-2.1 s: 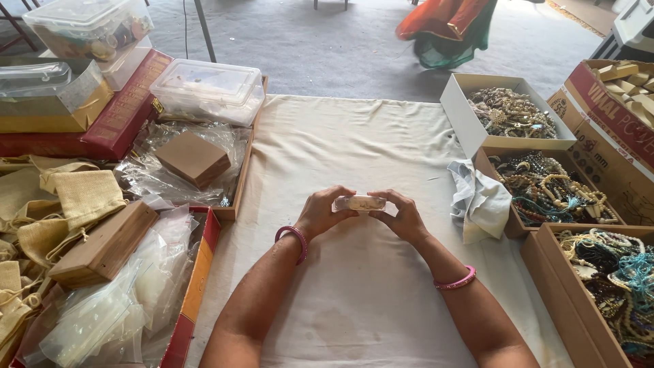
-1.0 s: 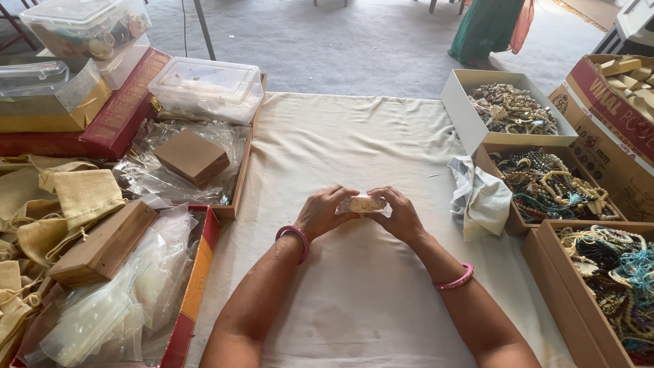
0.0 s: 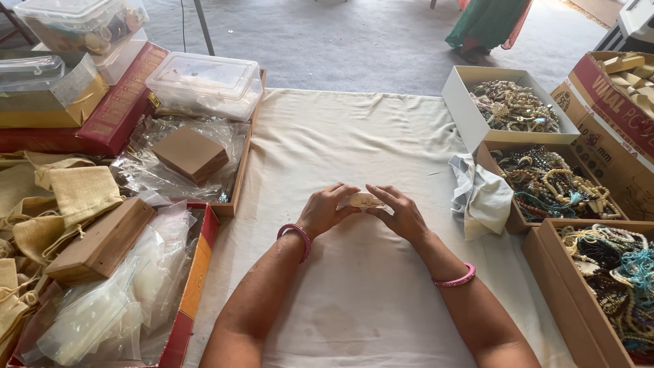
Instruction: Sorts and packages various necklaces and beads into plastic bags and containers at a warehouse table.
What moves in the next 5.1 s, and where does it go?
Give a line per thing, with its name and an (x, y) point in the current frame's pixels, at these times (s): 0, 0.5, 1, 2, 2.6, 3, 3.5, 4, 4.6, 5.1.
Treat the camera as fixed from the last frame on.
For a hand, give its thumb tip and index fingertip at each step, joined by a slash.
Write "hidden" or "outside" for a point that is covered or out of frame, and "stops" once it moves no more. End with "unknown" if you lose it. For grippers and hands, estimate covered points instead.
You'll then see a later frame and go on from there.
small clear plastic box: (364, 200) (364, 201) (365, 201) (373, 186) (388, 184) (388, 184) (389, 180) (398, 171) (413, 128) (420, 117)
left hand: (359, 209)/(358, 190) (359, 210)/(358, 190) (359, 209)/(359, 189) (374, 213)/(368, 180) outside outside outside (449, 314)/(451, 281) (393, 287)/(416, 269) (397, 300)/(414, 266)
right hand: (368, 212)/(366, 184) (368, 212)/(370, 181) (368, 212)/(367, 186) (374, 199)/(374, 185) (377, 208)/(377, 184) (378, 207)/(378, 185) (378, 205)/(378, 183) (379, 185)/(384, 172) (402, 137)/(404, 127) (401, 136)/(411, 118)

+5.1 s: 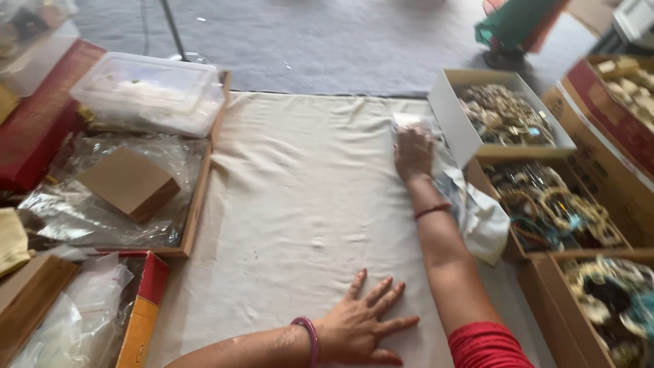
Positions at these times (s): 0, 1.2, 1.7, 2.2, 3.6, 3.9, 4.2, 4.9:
small clear plastic box: (413, 125) (440, 148) stops
black multi-strand bead necklace: (605, 296) outside outside (527, 345) (374, 253) (374, 292) (382, 303) (336, 273)
left hand: (399, 363)/(418, 318) (446, 361)/(444, 326) (438, 358)/(442, 326) (445, 329)/(416, 247) (369, 249)/(367, 249) (388, 247)/(386, 254) (399, 265)/(390, 264) (321, 228)/(303, 231)
right hand: (392, 146)/(402, 127) (638, 312)/outside outside (516, 245)/(522, 241) (373, 268)/(378, 254) (409, 257)/(407, 251) (415, 262)/(409, 248) (410, 226)/(424, 220)

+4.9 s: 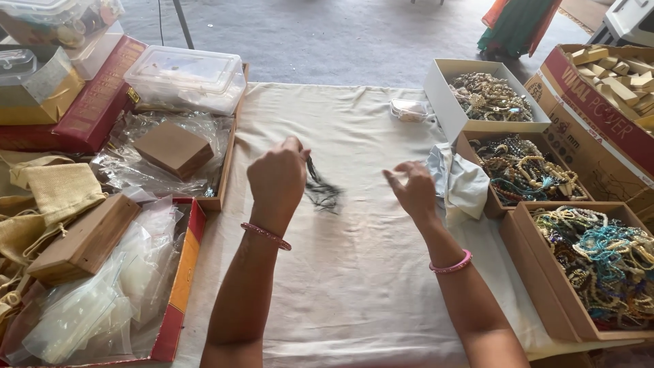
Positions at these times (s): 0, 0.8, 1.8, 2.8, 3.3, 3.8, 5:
black multi-strand bead necklace: (321, 190) (378, 210) (357, 207) (386, 201) (346, 205) (356, 199) (392, 200)
pale wiping cloth: (459, 181) (429, 155) (376, 175) (348, 183) (365, 170) (392, 172) (355, 183)
left hand: (310, 150)/(297, 154) (339, 189)/(340, 183) (314, 197)/(313, 194) (321, 203)/(316, 198) stops
right hand: (384, 174)/(396, 170) (446, 167)/(442, 153) (387, 189)/(391, 193) (336, 210)/(340, 189) (363, 199)/(365, 185) (391, 184)/(393, 183) (337, 209)/(335, 182)

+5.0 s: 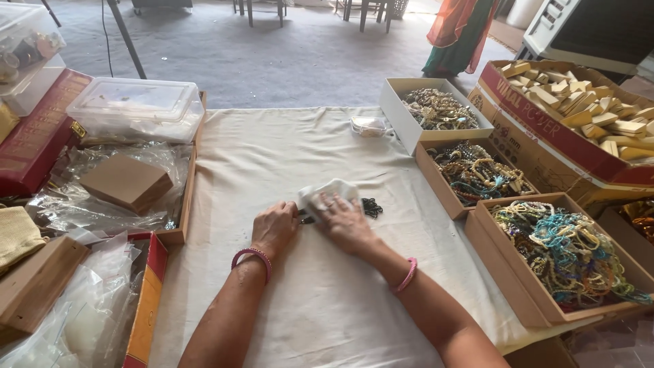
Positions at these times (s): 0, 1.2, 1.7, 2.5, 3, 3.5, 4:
black multi-strand bead necklace: (366, 209) (332, 211) (317, 214) (327, 212) (316, 213) (328, 210) (309, 212)
pale wiping cloth: (328, 195) (372, 185) (340, 197) (364, 194) (333, 185) (371, 188) (338, 194)
right hand: (313, 223)/(308, 197) (365, 193)/(368, 189) (335, 215)/(324, 206) (359, 206)/(359, 207) (334, 209)/(329, 191) (361, 203)/(364, 197) (318, 219)/(321, 202)

